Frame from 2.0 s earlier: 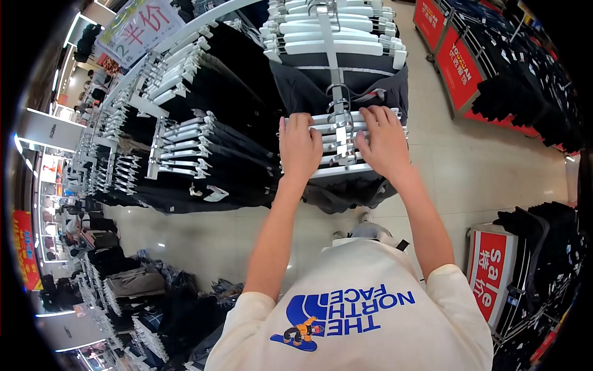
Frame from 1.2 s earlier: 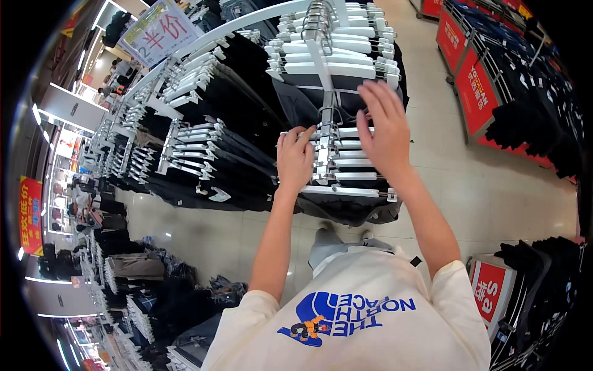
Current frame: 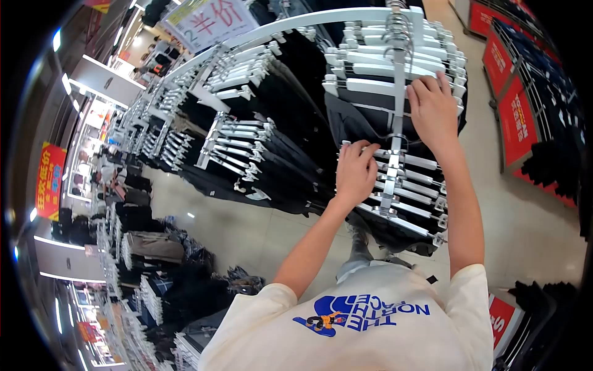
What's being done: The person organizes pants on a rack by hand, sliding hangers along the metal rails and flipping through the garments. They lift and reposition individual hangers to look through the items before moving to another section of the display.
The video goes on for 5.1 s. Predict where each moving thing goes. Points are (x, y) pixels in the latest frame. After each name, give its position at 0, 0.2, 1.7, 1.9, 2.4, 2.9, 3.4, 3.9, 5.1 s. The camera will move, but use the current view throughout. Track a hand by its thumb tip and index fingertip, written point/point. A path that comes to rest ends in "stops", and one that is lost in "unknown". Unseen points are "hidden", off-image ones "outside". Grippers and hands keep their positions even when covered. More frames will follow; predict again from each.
right hand: (411, 89)/(415, 88) (412, 84)/(415, 73) (410, 72)/(416, 79) (413, 74)/(419, 79) (420, 68)/(423, 60) (424, 61)/(423, 57) (421, 59)/(431, 54) (427, 67)/(433, 64) (433, 88)/(435, 82)

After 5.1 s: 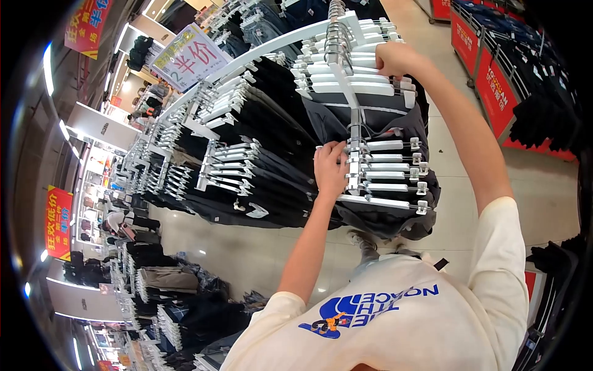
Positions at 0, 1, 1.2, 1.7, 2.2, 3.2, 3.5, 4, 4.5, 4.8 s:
left hand: (344, 156)/(344, 144) (343, 154)/(345, 144) (343, 154)/(345, 144) (342, 156)/(345, 147) (342, 156)/(344, 146) (338, 158)/(340, 147) (338, 157)/(339, 147) (338, 162)/(338, 150) (301, 253)/(299, 242) (280, 313)/(282, 314)
right hand: (381, 76)/(383, 71) (379, 65)/(389, 61) (375, 69)/(381, 65) (375, 72)/(384, 69) (369, 77)/(376, 75) (377, 187)/(371, 175) (375, 186)/(370, 174) (378, 184)/(376, 169) (380, 196)/(385, 185) (261, 200)/(256, 194)

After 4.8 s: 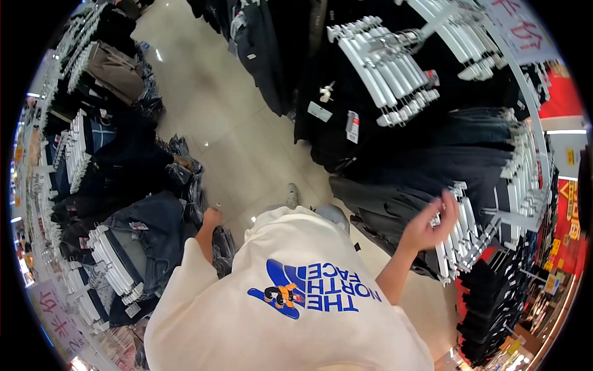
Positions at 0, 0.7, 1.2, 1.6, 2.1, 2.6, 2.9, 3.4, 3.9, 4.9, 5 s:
black drawstring pants on white clip hanger: (359, 76) (359, 76) (359, 68) (358, 64) (356, 73) (352, 76) (356, 77) (356, 82) stops
black pants on white clip hanger: hidden (364, 52) (364, 52) (364, 52) (364, 52) (364, 52) (368, 59) (363, 66) (361, 71) (362, 81) (362, 81)
black pants on white clip hanger: hidden (373, 50) (373, 50) (373, 50) (373, 50) (373, 50) (373, 50) (373, 50) (375, 56) (373, 77) (370, 77)
left hand: (220, 211)/(219, 212) (252, 187)/(254, 183) (293, 65)/(294, 49) (348, 46)/(356, 39) (342, 51)/(350, 46) (340, 51)/(341, 50) (346, 52)/(342, 50) (344, 54)/(342, 51) (354, 46)/(362, 40) (359, 46)/(361, 42) (363, 45)/(363, 41)
right hand: (438, 200)/(445, 193) (367, 86)/(376, 84) (370, 86)/(379, 83) (374, 97)/(381, 85) (362, 86)/(379, 85) (359, 82)/(381, 82) (373, 86)/(388, 83) (372, 87)/(383, 83) (375, 83)/(392, 74) (375, 87)/(386, 78) (378, 86)/(387, 77)

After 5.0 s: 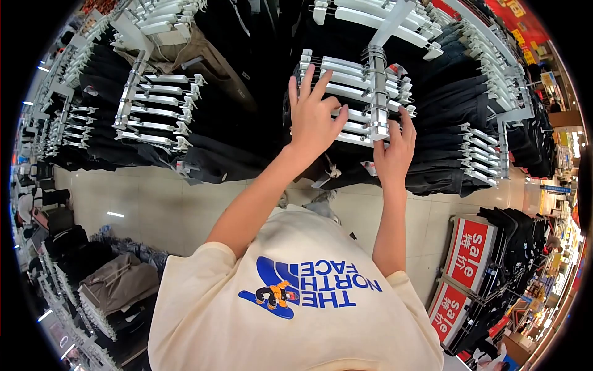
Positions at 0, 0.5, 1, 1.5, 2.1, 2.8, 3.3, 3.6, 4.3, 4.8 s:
black pants on white clip hanger: (352, 92) (356, 107) stops
black pants on white clip hanger: (350, 80) (350, 80) (357, 83) (371, 97) (376, 93) stops
black pants on white clip hanger: (348, 70) (348, 70) (348, 70) (360, 81) (366, 87) (369, 85) (378, 84) stops
black pants with red tag on hanger: (348, 62) (348, 62) (348, 62) (348, 62) (348, 62) (357, 77) (367, 79) (375, 75) stops
left hand: (342, 109)/(336, 104) (346, 106)/(339, 100) (346, 85)/(345, 69) (344, 87)/(338, 89) (346, 94)/(338, 86) (327, 86)/(334, 64) (335, 83)/(338, 69) (348, 54)/(352, 44) outside outside
right hand: (383, 135)/(384, 121) (380, 128)/(387, 121) (379, 104)/(390, 88) (383, 112)/(389, 96) (382, 108)/(393, 90) (380, 93)/(389, 77) (386, 97)/(393, 82) (414, 84)/(417, 71) (398, 12)/(403, 9) (391, 5)/(393, 2)

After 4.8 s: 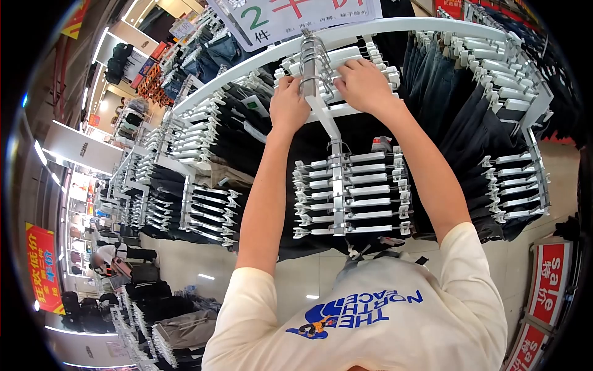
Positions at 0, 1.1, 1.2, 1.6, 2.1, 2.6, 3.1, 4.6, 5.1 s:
left hand: (301, 95)/(302, 80) (302, 99)/(300, 86) (301, 100)/(300, 87) (301, 99)/(301, 87) (302, 96)/(300, 81) (303, 98)/(303, 89) (303, 96)/(301, 89) (314, 95)/(307, 96) (306, 99)/(302, 105)
right hand: (336, 80)/(341, 72) (339, 84)/(343, 78) (339, 84)/(343, 78) (339, 84)/(345, 75) (338, 83)/(348, 79) (338, 83)/(346, 79) (339, 84)/(345, 76) (334, 94)/(346, 94) (333, 87)/(344, 91)

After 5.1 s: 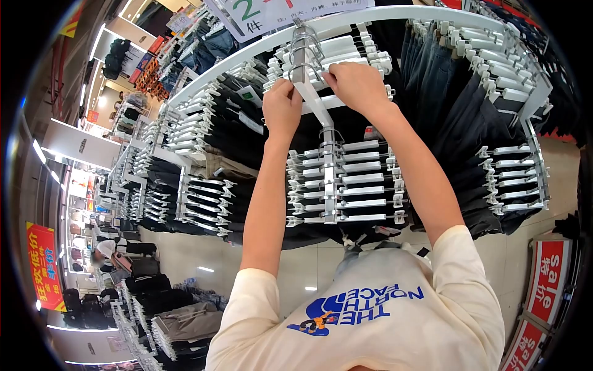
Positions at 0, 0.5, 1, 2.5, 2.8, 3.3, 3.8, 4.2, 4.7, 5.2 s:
black trousers on wide white hanger: (329, 102) (325, 101) (312, 92) hidden hidden hidden hidden hidden hidden hidden
left hand: (297, 88)/(294, 93) (309, 108)/(300, 90) (320, 155)/(307, 134) (270, 282)/(268, 274) (258, 286)/(255, 277) (241, 281)/(236, 273) (192, 232)/(176, 217) (202, 217)/(191, 193) stops
right hand: (325, 74)/(337, 79) (322, 86)/(328, 80) (323, 71)/(332, 68) (365, 246)/(365, 234) (256, 249)/(249, 244) (216, 250)/(204, 241) (209, 225)/(201, 219) (208, 216)/(198, 210) (209, 222)/(200, 212) (204, 211)/(203, 204)

